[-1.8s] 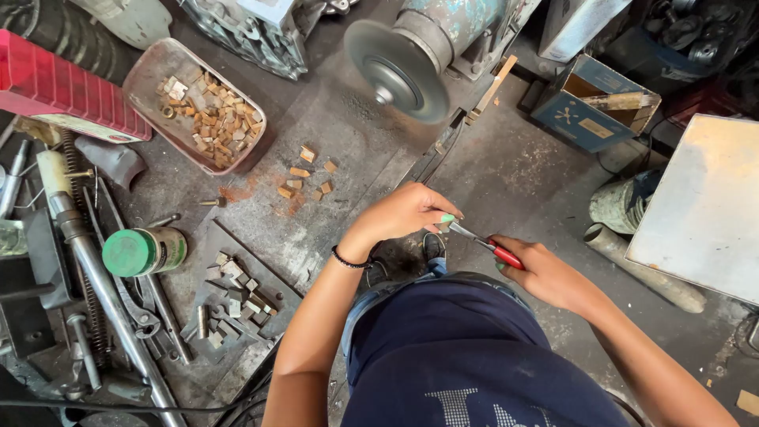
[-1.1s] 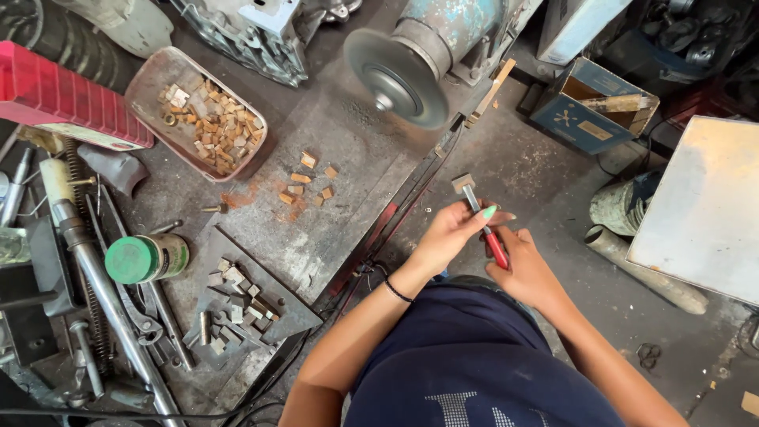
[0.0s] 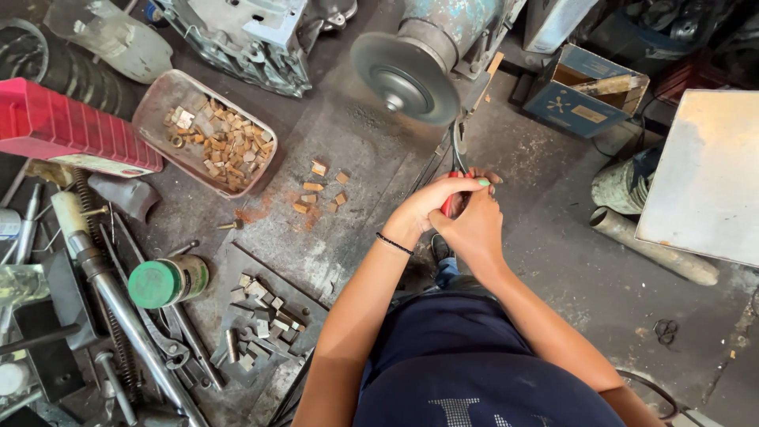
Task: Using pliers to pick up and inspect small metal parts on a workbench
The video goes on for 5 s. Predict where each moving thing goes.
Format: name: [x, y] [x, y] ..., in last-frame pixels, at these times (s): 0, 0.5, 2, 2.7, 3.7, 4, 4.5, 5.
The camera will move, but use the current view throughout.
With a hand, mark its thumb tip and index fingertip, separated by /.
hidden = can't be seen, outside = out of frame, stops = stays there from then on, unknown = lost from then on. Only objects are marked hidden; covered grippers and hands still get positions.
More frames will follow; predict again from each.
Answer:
red-handled pliers: [458, 173] [455, 171] [456, 187] [505, 186] [520, 236] [539, 244] [553, 258] [553, 257]
small gray metal block: [460, 117] [460, 117] [442, 136] [504, 133] [515, 190] [529, 210] [531, 231] [534, 224]
left hand: [489, 179]/[490, 173] [487, 180]/[486, 177] [481, 187]/[472, 187] [527, 193]/[498, 162] [531, 200]/[529, 172] [533, 228]/[533, 201] [541, 249]/[549, 224] [550, 238]/[545, 215]
right hand: [431, 212]/[468, 189] [427, 213]/[464, 189] [439, 232]/[459, 206] [485, 245]/[475, 227] [528, 273]/[486, 238] [542, 284]/[513, 236] [555, 298]/[534, 228] [561, 278]/[544, 254]

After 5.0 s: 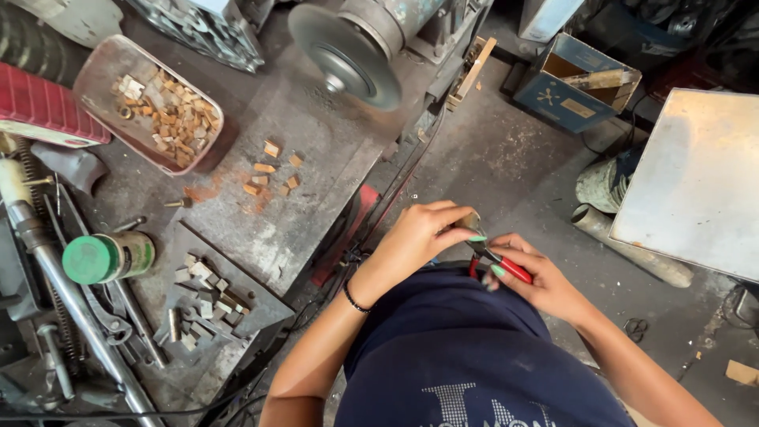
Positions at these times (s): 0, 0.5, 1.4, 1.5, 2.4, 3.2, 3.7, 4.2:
red-handled pliers: [491, 256] [512, 244] [522, 233] [516, 237] [498, 236] [500, 244] [499, 247] [501, 223]
small gray metal block: [470, 222] [496, 220] [477, 208] [483, 215] [465, 214] [463, 215] [461, 214] [473, 189]
left hand: [477, 237]/[477, 213] [501, 233]/[503, 209] [479, 216]/[491, 196] [480, 223]/[499, 206] [470, 221]/[483, 207] [466, 223]/[477, 212] [470, 230]/[483, 213] [504, 228]/[511, 197]
right hand: [497, 277]/[482, 253] [517, 259]/[500, 254] [527, 247]/[521, 250] [526, 250]/[527, 254] [504, 250]/[504, 257] [502, 271]/[493, 262] [501, 271]/[496, 265] [496, 251]/[499, 239]

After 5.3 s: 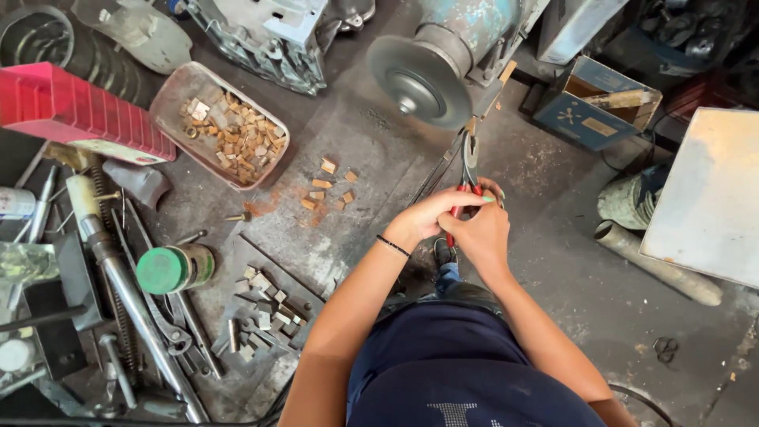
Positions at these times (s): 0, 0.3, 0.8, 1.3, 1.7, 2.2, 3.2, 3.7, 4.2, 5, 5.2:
red-handled pliers: [467, 180] [462, 179] [458, 176] [465, 173] [462, 176] [460, 177] [457, 183] [483, 233] [485, 245] [494, 254] [494, 257]
small gray metal block: [471, 126] [467, 124] [461, 126] [473, 119] [470, 121] [465, 126] [456, 131] [470, 182] [473, 193] [468, 226] [471, 231]
left hand: [479, 200]/[479, 196] [484, 198]/[479, 193] [484, 190]/[485, 185] [497, 192]/[496, 187] [492, 195]/[492, 190] [474, 195]/[472, 193] [483, 190]/[487, 182] [453, 188]/[470, 159] [479, 206]/[479, 176] [473, 219]/[491, 230] [475, 227]/[487, 237]
right hand: [437, 214]/[464, 204] [430, 209]/[460, 199] [427, 208]/[460, 198] [433, 208]/[467, 196] [433, 211]/[467, 201] [435, 214]/[464, 202] [436, 218]/[457, 208] [478, 283]/[463, 263] [471, 269]/[464, 275] [495, 268]/[480, 258] [493, 269]/[479, 262]

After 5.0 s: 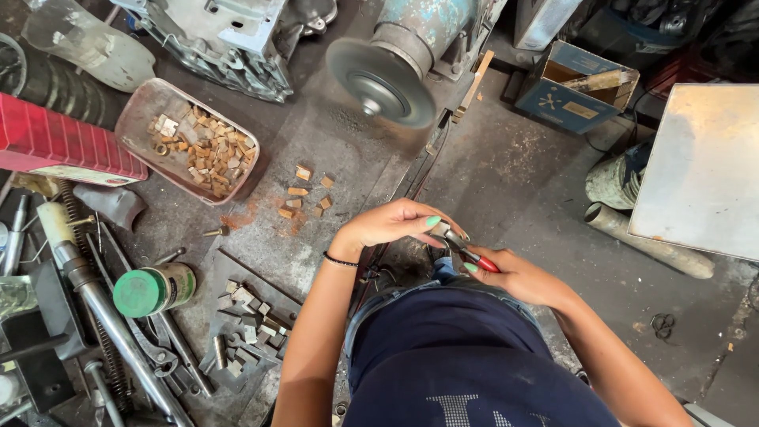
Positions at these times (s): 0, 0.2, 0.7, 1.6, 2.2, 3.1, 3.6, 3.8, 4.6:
red-handled pliers: [470, 254] [470, 258] [469, 257] [448, 188] [435, 171] [458, 201] [464, 232] [466, 238] [491, 257]
small gray metal block: [440, 229] [442, 234] [437, 232] [451, 137] [436, 120] [453, 157] [462, 187] [457, 190] [507, 228]
left hand: [440, 224]/[460, 233] [443, 231]/[458, 239] [442, 224]/[460, 236] [471, 196]/[477, 180] [462, 181]/[467, 172] [461, 184]/[458, 175] [465, 199]/[466, 174] [460, 192]/[467, 184] [494, 264]/[501, 248]
right hand: [471, 268]/[457, 258] [468, 270]/[455, 263] [469, 271]/[464, 271] [422, 229]/[449, 204] [405, 216]/[445, 189] [444, 241]/[440, 209] [452, 278]/[435, 256] [454, 273]/[440, 253] [462, 278]/[452, 272]

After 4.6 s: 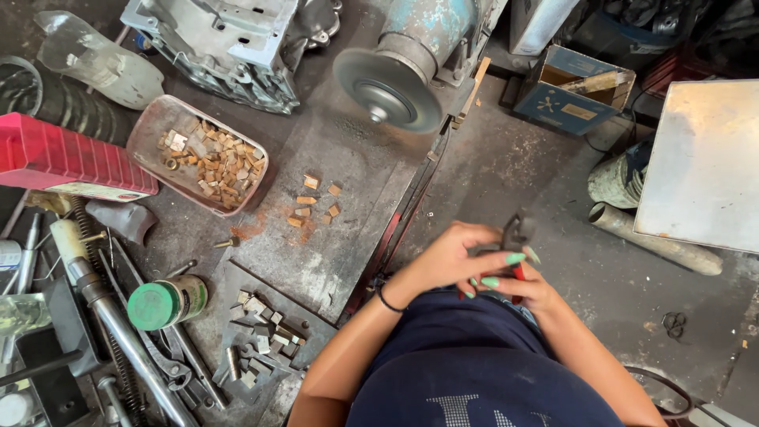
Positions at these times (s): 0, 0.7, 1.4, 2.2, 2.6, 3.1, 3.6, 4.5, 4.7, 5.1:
red-handled pliers: [510, 256] [450, 191] [434, 174] [434, 235] [398, 261] [389, 273] [402, 256] [399, 238] [403, 240] [403, 246]
small gray metal block: [524, 227] [453, 142] [450, 123] [409, 196] [351, 257] [265, 324] hidden hidden hidden hidden
small rusty metal block: [295, 222] [295, 222] [295, 222] [295, 222] [295, 222] [295, 222] [288, 231] [340, 246] [345, 249] [347, 257]
left hand: [516, 262]/[521, 246] [470, 167]/[462, 197] [445, 157]/[454, 173] [420, 214]/[408, 178] [363, 265]/[349, 242] [269, 322]/[252, 316] [298, 242]/[292, 225] [350, 250]/[353, 236] [359, 252]/[357, 238] [365, 251]/[367, 237]
right hand: [480, 279]/[470, 273] [446, 224]/[426, 212] [416, 205]/[413, 198] [427, 254]/[420, 259] [404, 280]/[404, 284] [398, 291]/[375, 277] [411, 275]/[389, 259] [407, 260]/[391, 230] [407, 261]/[391, 230] [410, 266]/[390, 243]

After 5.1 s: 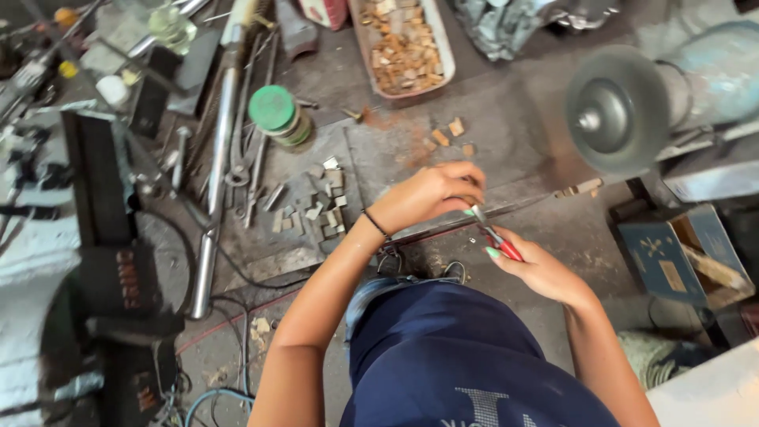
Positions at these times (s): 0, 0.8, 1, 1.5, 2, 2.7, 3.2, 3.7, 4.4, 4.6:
red-handled pliers: [495, 236] [525, 248] [562, 257] [616, 258] [625, 243] [606, 229] [606, 231] [598, 228] [626, 243] [630, 240]
small rusty metal block: [470, 202] [510, 214] [555, 221] [611, 216] [636, 196] [628, 182] [628, 184] [613, 183] [647, 197] [664, 191]
left hand: [475, 211]/[484, 203] [512, 233]/[520, 216] [551, 239]/[558, 221] [669, 263]/[667, 259] [689, 243]/[678, 244] [637, 242]/[635, 238] [639, 240]/[637, 233] [631, 243]/[631, 235] [660, 259]/[620, 257] [651, 244]/[601, 246]
right hand: [488, 255]/[482, 225] [518, 263]/[502, 249] [558, 273]/[537, 261] [583, 276]/[594, 269] [593, 271]/[610, 252] [588, 259]/[607, 236] [589, 256]/[624, 238] [587, 257]/[626, 239] [620, 293]/[589, 262] [634, 283]/[588, 252]

